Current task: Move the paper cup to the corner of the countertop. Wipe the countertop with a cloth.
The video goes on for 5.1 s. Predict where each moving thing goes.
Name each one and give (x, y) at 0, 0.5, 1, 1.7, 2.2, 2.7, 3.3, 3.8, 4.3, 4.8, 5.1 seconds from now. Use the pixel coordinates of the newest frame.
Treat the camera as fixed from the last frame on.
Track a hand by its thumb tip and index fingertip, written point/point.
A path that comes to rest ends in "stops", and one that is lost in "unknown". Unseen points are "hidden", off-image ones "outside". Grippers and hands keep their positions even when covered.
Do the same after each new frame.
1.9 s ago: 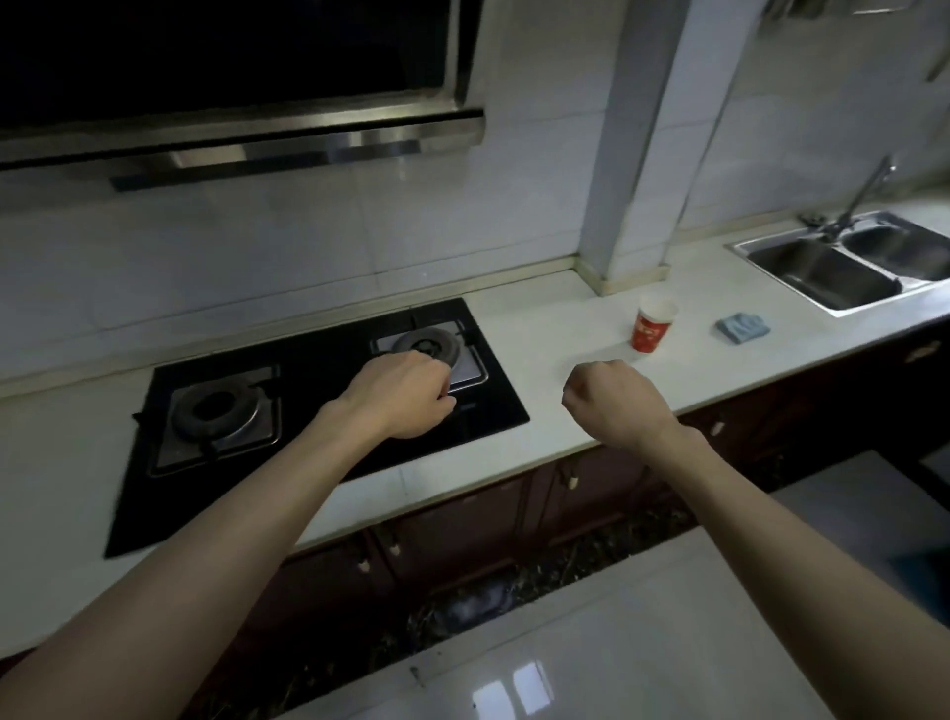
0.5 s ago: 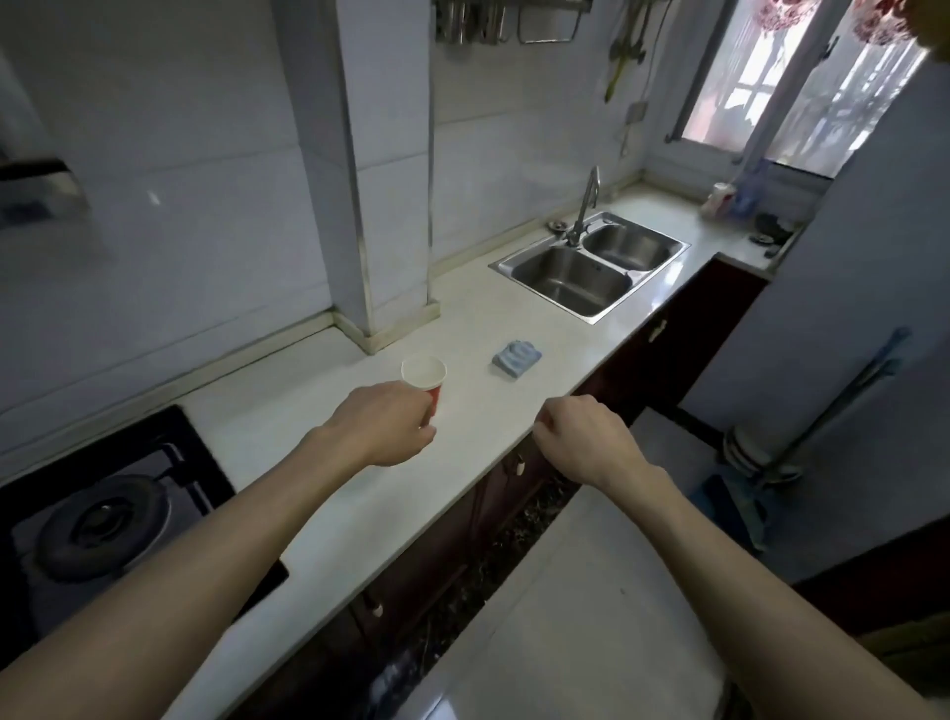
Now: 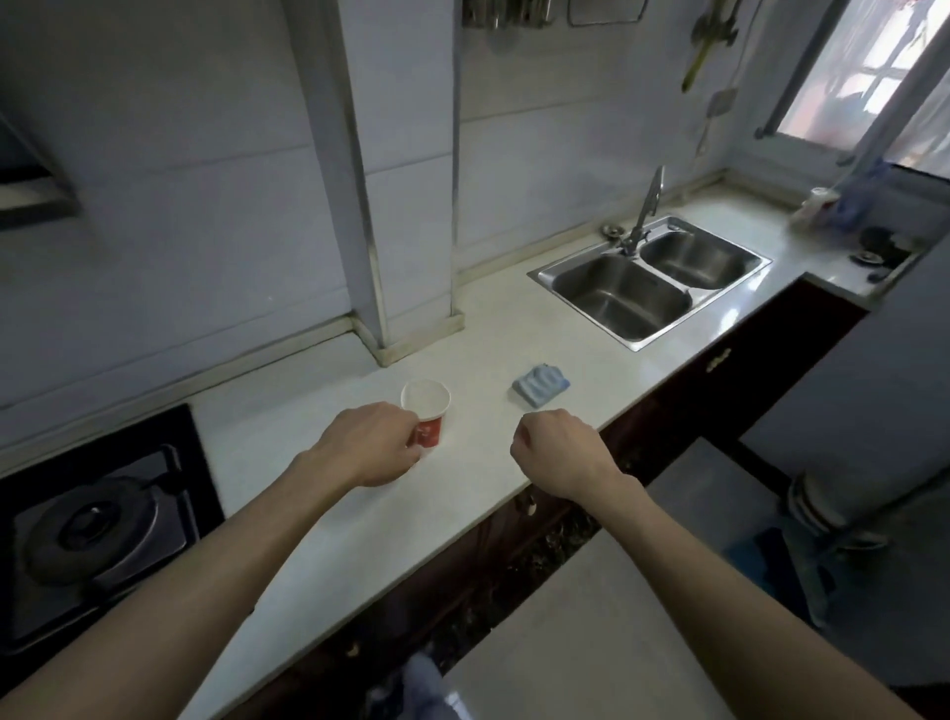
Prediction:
red and white paper cup: (426, 411) (426, 411) (417, 418) (381, 393) (310, 332) (307, 336) (312, 332) stops
folded blue cloth: (540, 384) (540, 384) (540, 384) (540, 384) (540, 384) (540, 384) (540, 384) (540, 384) (542, 381) (541, 383) (564, 388)
left hand: (420, 438)/(405, 443) (408, 398)/(396, 399) (407, 412)/(406, 413) (367, 388)/(376, 384) (304, 327)/(304, 317) (300, 338)/(306, 332) (299, 325)/(304, 323) (470, 348)/(470, 348) (579, 442)/(548, 415) (601, 454)/(573, 436) (597, 449)/(572, 432)
right hand: (526, 434)/(535, 447) (443, 388)/(445, 358) (427, 427)/(409, 373) (384, 390)/(370, 345) (308, 337)/(301, 295) (299, 338)/(297, 303) (343, 297)/(331, 281) (504, 325)/(488, 318) (563, 406)/(537, 378) (562, 409)/(534, 386) (587, 416)/(560, 385)

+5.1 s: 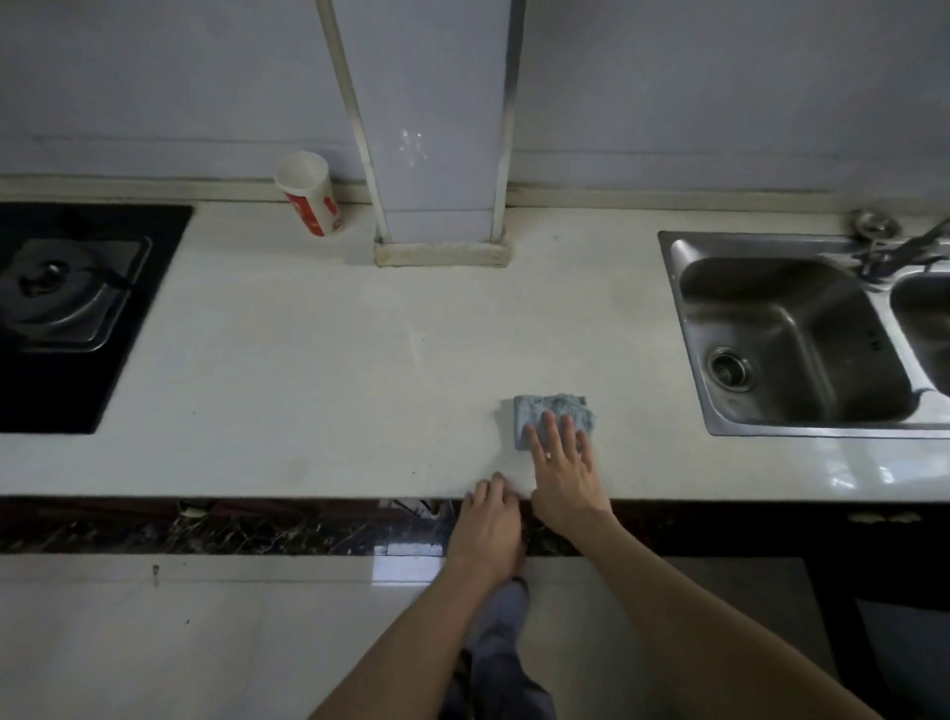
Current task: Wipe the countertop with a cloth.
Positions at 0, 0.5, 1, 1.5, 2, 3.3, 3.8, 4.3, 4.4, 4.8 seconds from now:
folded blue cloth: (552, 420) (626, 479) (633, 480) (667, 404) (651, 307) (549, 219) (558, 225) (654, 247) (645, 248) (536, 245)
left hand: (510, 528)/(507, 483) (567, 528)/(568, 490) (562, 520)/(567, 491) (589, 433)/(591, 408) (590, 351)/(584, 320) (584, 343)/(577, 325) (583, 345)/(580, 313) (583, 342)/(576, 316) stops
right hand: (541, 477)/(536, 416) (596, 536)/(605, 472) (606, 532)/(611, 471) (644, 449)/(647, 397) (640, 342)/(636, 298) (527, 249)/(533, 209) (548, 264)/(544, 219) (633, 285)/(640, 241) (617, 282)/(628, 240) (525, 283)/(515, 243)

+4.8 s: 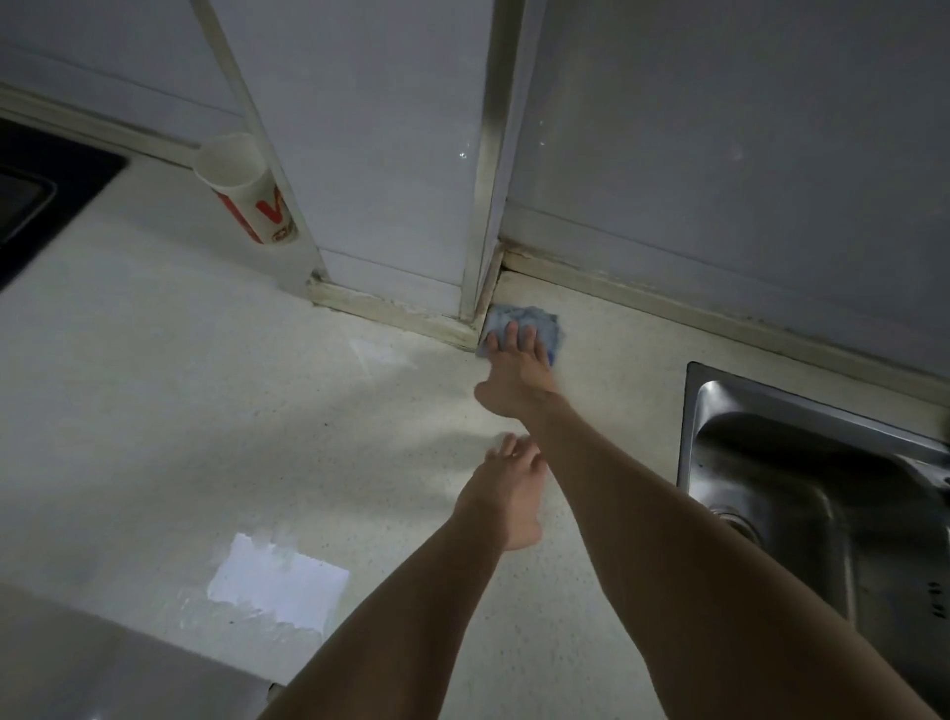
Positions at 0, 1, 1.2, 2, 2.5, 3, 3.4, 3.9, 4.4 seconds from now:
folded blue cloth: (522, 331) (655, 402) (597, 390) (620, 430) (553, 427) (547, 442) (660, 497) (474, 469) (582, 590)
left hand: (531, 503)/(537, 454) (507, 518)/(511, 479) (468, 548)/(462, 516) (450, 601)/(454, 553) (456, 599)/(448, 568) (449, 596)/(457, 528) (441, 599)/(455, 544) outside/(386, 678) outside/(377, 668)
right hand: (485, 384)/(493, 324) (605, 441)/(632, 385) (542, 426)/(572, 370) (580, 496)/(593, 423) (510, 481)/(523, 411) (523, 504)/(527, 433) (615, 554)/(634, 481) (434, 531)/(446, 455) (550, 658)/(561, 569)

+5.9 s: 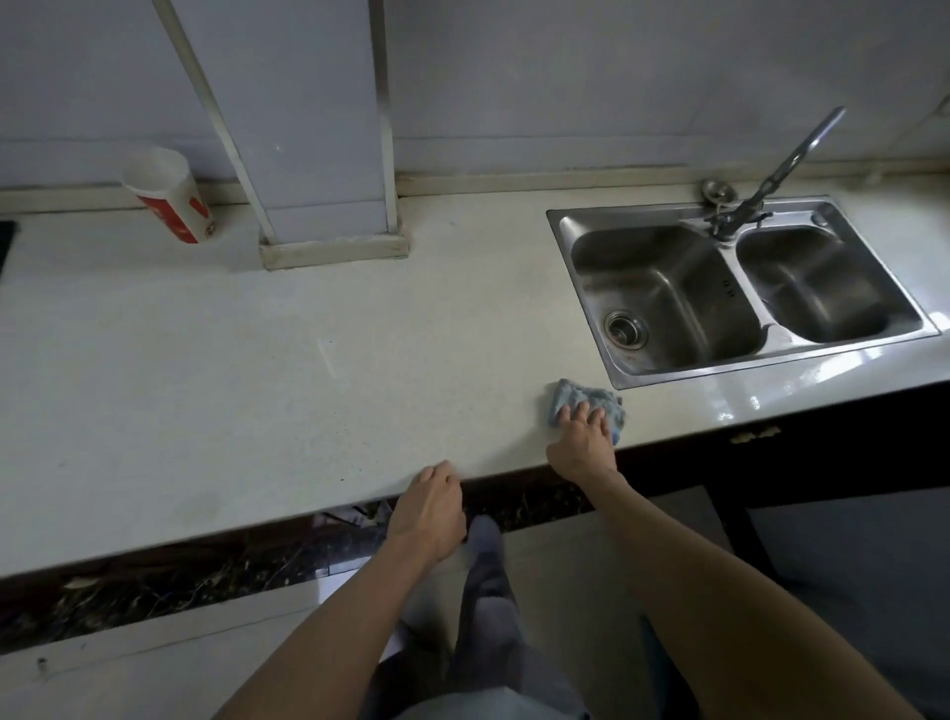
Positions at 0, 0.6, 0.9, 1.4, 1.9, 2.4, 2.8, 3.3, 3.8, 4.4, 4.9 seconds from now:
folded blue cloth: (586, 410) (479, 440) (579, 425) (567, 432) (409, 469) (399, 436) (396, 357) (388, 277) (284, 281) (357, 280) (330, 361)
left hand: (458, 495)/(457, 474) (446, 500)/(441, 479) (447, 494)/(439, 489) (416, 500)/(414, 487) (340, 555)/(339, 525) (328, 523)/(327, 490) (309, 467)/(308, 425) (305, 442)/(306, 412) (300, 441)/(304, 409) (295, 445)/(305, 410) (243, 511)/(248, 467)
right hand: (561, 445)/(569, 400) (499, 498)/(465, 451) (598, 477)/(566, 429) (548, 477)/(550, 426) (389, 525)/(391, 466) (384, 492)/(381, 433) (386, 407)/(381, 358) (365, 316)/(371, 283) (266, 328)/(265, 283) (352, 328)/(336, 288) (308, 413)/(314, 356)

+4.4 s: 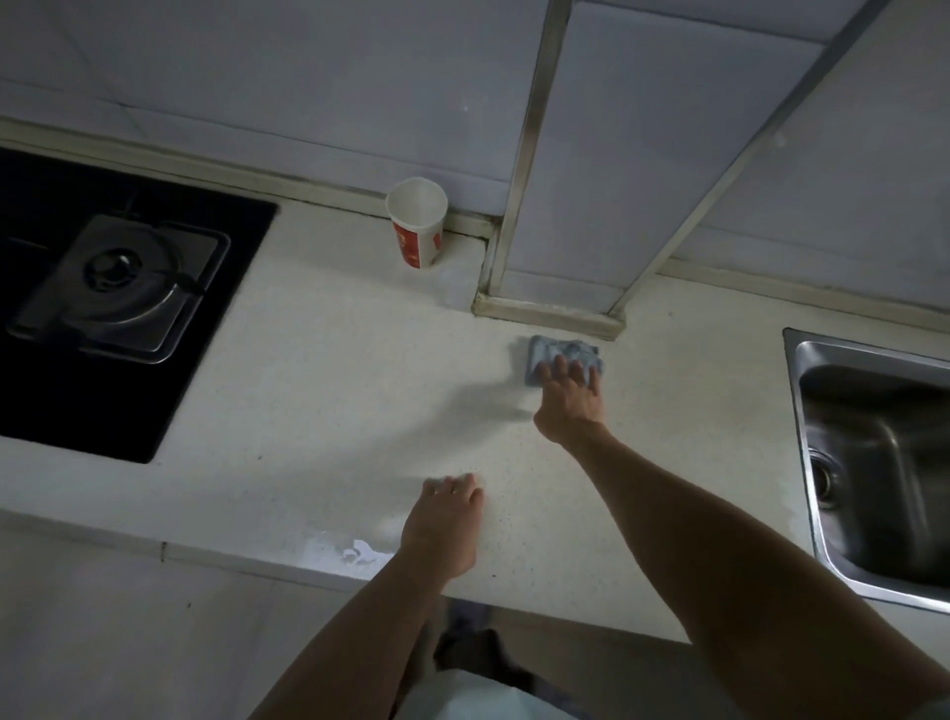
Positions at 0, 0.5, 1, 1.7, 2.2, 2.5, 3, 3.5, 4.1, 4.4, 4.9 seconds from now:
folded blue cloth: (564, 361) (518, 445) (496, 546) (388, 527) (415, 413) (418, 353) (437, 278) (441, 260) (441, 259) (432, 296) (400, 418)
left hand: (460, 523)/(476, 483) (402, 580)/(415, 531) (338, 614)/(363, 568) (295, 573)/(307, 539) (333, 482)/(353, 456) (358, 433)/(368, 391) (365, 435)/(368, 391) (363, 436)/(370, 389) (361, 439)/(370, 391) (361, 439)/(371, 390) (266, 585)/(286, 558)
right hand: (543, 408)/(538, 360) (481, 491)/(501, 431) (480, 605)/(484, 534) (341, 578)/(373, 510) (379, 466)/(396, 404) (390, 409)/(399, 351) (418, 324)/(422, 276) (425, 304)/(429, 255) (432, 303)/(431, 258) (416, 343)/(415, 297) (375, 471)/(387, 412)

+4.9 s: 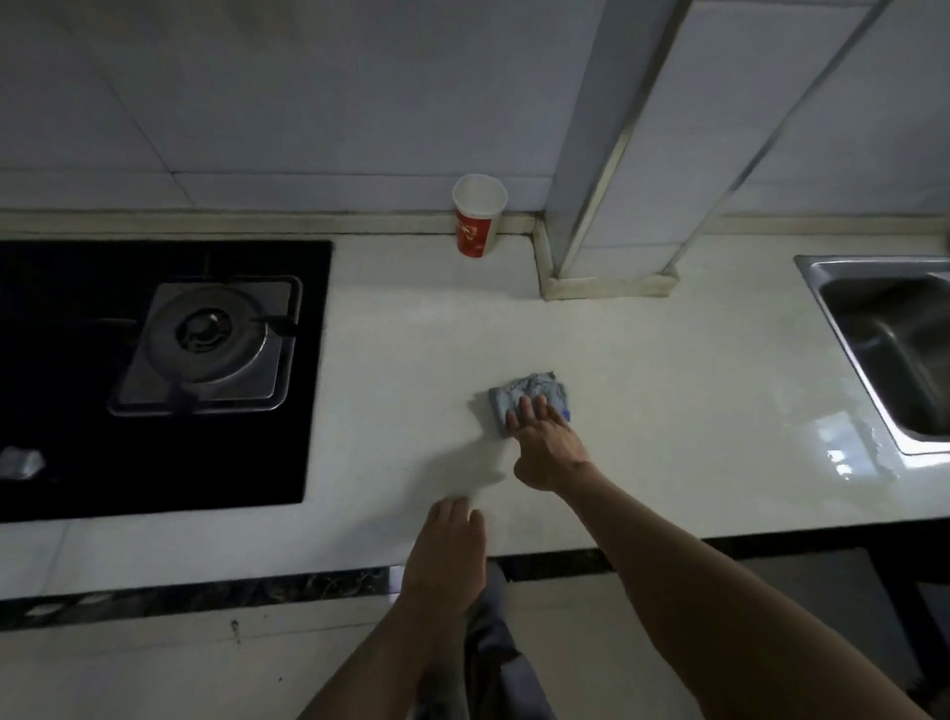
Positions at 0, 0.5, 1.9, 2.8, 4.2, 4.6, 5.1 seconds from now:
folded blue cloth: (528, 401) (528, 525) (467, 319) (436, 293) (409, 532) (409, 471) (423, 338)
left hand: (468, 578)/(473, 551) (436, 586)/(444, 533) (409, 435)/(403, 393) (410, 422)/(407, 381) (333, 557)/(355, 525) (351, 497)/(364, 470) (381, 412)/(378, 374)
right hand: (521, 453)/(511, 400) (505, 592)/(508, 519) (450, 363)/(448, 317) (430, 338)/(418, 295) (362, 630)/(389, 562) (387, 525)/(388, 461) (395, 385)/(404, 335)

